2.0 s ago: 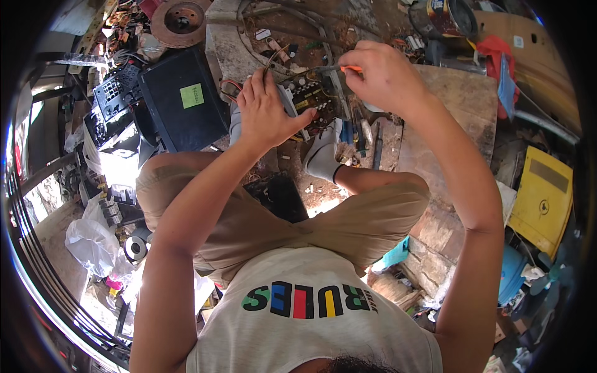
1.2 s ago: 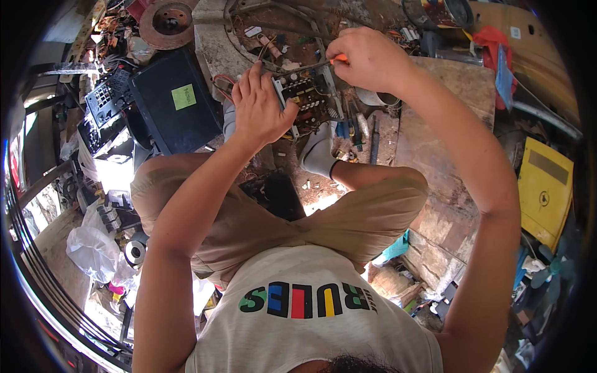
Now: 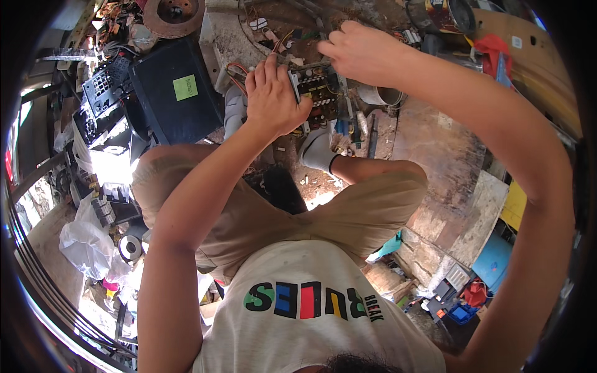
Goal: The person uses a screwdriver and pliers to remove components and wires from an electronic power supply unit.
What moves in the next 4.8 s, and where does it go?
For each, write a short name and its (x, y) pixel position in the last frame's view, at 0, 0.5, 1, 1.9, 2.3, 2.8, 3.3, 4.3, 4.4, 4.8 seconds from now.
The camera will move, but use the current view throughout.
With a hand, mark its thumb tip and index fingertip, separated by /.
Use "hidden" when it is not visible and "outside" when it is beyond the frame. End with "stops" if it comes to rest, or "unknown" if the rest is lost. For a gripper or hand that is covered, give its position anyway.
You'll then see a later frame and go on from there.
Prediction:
orange-handled screwdriver: (328, 60) (351, 60) (349, 58) (354, 62) (356, 65) (354, 64) (352, 52) (359, 55) (352, 54) (343, 59)
left hand: (302, 94)/(282, 62) (297, 84)/(280, 56) (302, 69)/(301, 43) (327, 60)/(331, 54) (340, 63)/(336, 54) (330, 65)/(330, 50) (331, 59)/(329, 49) (296, 75)/(275, 55) (295, 74)/(277, 61) (299, 75)/(283, 57)
right hand: (354, 64)/(347, 60) (361, 61)/(369, 53) (352, 61)/(344, 45) (357, 60)/(357, 48) (357, 66)/(352, 51) (357, 66)/(354, 56) (358, 58)/(353, 50) (355, 59)/(359, 50) stops

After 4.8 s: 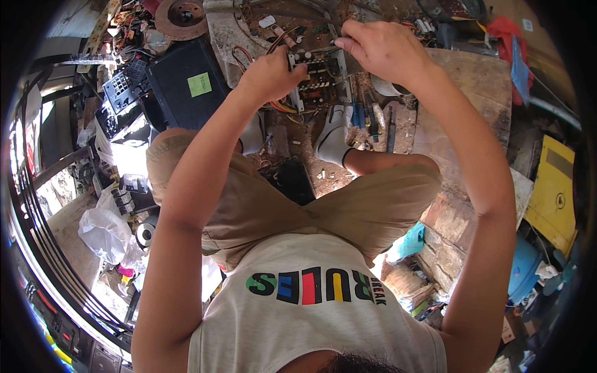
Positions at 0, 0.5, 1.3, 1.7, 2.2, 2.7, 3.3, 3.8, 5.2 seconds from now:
orange-handled screwdriver: (336, 44) (343, 36) (341, 44) (371, 28) (376, 74) (372, 72) (357, 60) (361, 62) hidden
open power supply unit with wires: (317, 80) (316, 80) (316, 71) (319, 56) (324, 56) (325, 55) (326, 53) (337, 77) (332, 80)
left hand: (298, 64)/(283, 50) (297, 67)/(280, 49) (298, 64)/(280, 43) (312, 69)/(269, 36) (320, 67)/(277, 40) (319, 66)/(281, 44) (323, 68)/(285, 43) (353, 59)/(358, 50) (365, 76)/(368, 60)
right hand: (352, 44)/(351, 35) (368, 30)/(361, 21) (343, 57)/(346, 47) (374, 44)/(374, 32) (384, 77)/(382, 69) (378, 73)/(375, 62) (381, 68)/(370, 55) (375, 62)/(373, 53) (377, 72)/(367, 60)

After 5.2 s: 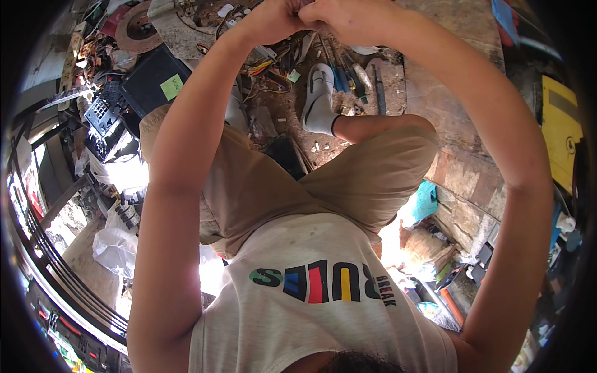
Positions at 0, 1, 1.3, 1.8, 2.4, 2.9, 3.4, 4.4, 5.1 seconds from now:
orange-handled screwdriver: hidden (312, 14) (311, 14) (312, 48) (312, 79) (285, 58) (313, 44) outside (349, 37)
open power supply unit with wires: (285, 45) (283, 47) (283, 45) (288, 48) (280, 24) (281, 25) (285, 24) (311, 11) (278, 16)
left hand: (319, 31)/(318, 15) (317, 21)/(311, 7) (311, 26)/(310, 8) (320, 25)/(309, 6) (268, 20)/outside (274, 28)/(262, 4) (292, 43)/(294, 29) (335, 7)/(311, 18) (298, 53)/(277, 54)
right hand: (323, 21)/(310, 12) (319, 22)/(318, 11) (309, 14)/(311, 3) (308, 19)/(311, 12) (287, 87)/(291, 84) (268, 60)/(272, 68) (301, 51)/(307, 58) outside (333, 44)/(333, 43)

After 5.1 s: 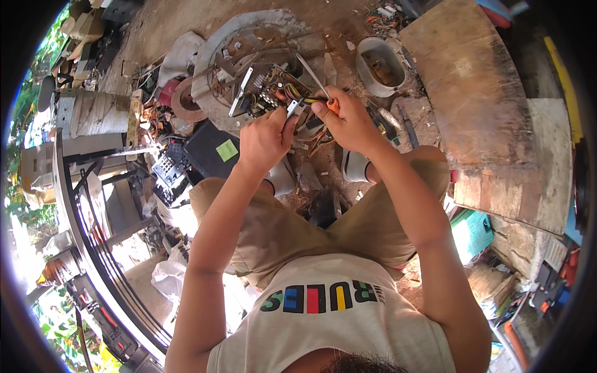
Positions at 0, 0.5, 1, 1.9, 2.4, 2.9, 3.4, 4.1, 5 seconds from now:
orange-handled screwdriver: (326, 95) (337, 183) (333, 211) (313, 100) (320, 115) (340, 120) (340, 142) (328, 105) (302, 76)
open power supply unit with wires: (271, 95) (270, 148) (266, 162) (273, 133) (281, 136) (273, 125) (268, 131) (278, 103) (281, 105)
left hand: (295, 119)/(280, 123) (275, 188)/(264, 189) (263, 198)/(257, 198) (278, 128)/(275, 136) (296, 136)/(290, 137) (311, 142)/(300, 147) (295, 161)/(281, 161) (306, 110)/(297, 113) (262, 89)/(251, 97)
right hand: (312, 106)/(319, 103) (330, 183)/(336, 171) (332, 199)/(332, 189) (301, 109)/(307, 103) (301, 125)/(305, 99) (312, 121)/(315, 102) (322, 136)/(314, 126) (311, 108)/(323, 113) (287, 89)/(297, 74)

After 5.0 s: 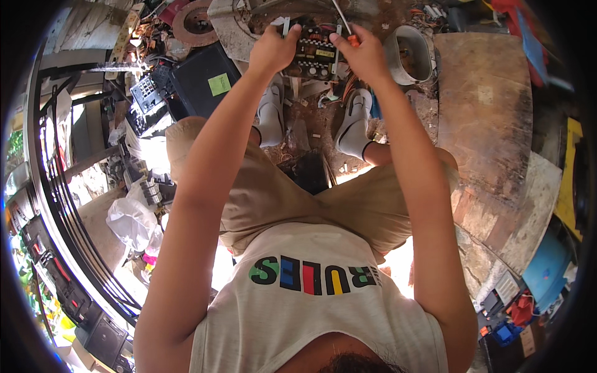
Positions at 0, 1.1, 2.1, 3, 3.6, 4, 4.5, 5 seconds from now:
orange-handled screwdriver: (349, 33) (384, 55) (371, 55) (335, 45) (337, 35) (331, 36) (327, 32) (332, 30)
open power supply unit with wires: (312, 51) (311, 53) (327, 90) (340, 84) (341, 80) stops
left hand: (298, 28)/(278, 32) (294, 47)/(276, 22) (308, 77)/(291, 81) (325, 80)/(317, 87) (328, 77)/(320, 86) stops
right hand: (330, 38)/(342, 28) (368, 55)/(371, 43) (372, 66)/(372, 49) (342, 46)/(340, 43) (338, 33)/(355, 39) (346, 31)/(340, 27) (337, 32)/(334, 26) (340, 27)/(341, 17)

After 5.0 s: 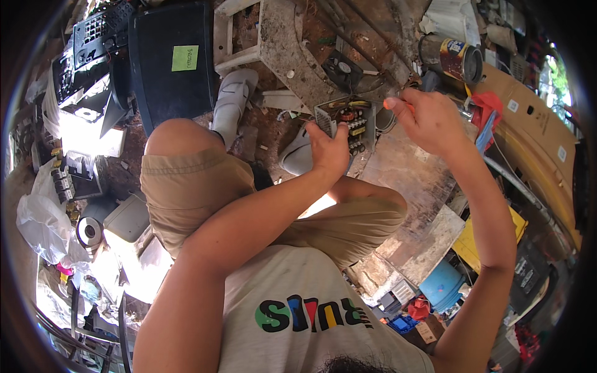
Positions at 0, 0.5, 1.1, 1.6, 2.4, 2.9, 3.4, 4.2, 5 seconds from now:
orange-handled screwdriver: (387, 104) (385, 104) (384, 104) (387, 103) (389, 95) (433, 150) (401, 168) (369, 131) (363, 130)
open power supply unit with wires: (347, 127) (347, 127) (348, 126) (347, 126) (347, 125) (349, 115) (341, 88) (346, 83) (349, 86)
left hand: (342, 124)/(319, 123) (343, 123)/(319, 122) (343, 123)/(318, 123) (343, 123)/(320, 122) (344, 122)/(320, 123) (354, 122)/(314, 102) (357, 63)/(347, 54) (360, 66)/(346, 55) (360, 67)/(346, 59)
right hand: (398, 110)/(402, 99) (396, 114)/(394, 93) (391, 111)/(393, 85) (400, 112)/(395, 85) (404, 106)/(399, 94) (443, 164)/(448, 153) (409, 176)/(410, 168) (381, 139)/(377, 131) (375, 141)/(370, 132)

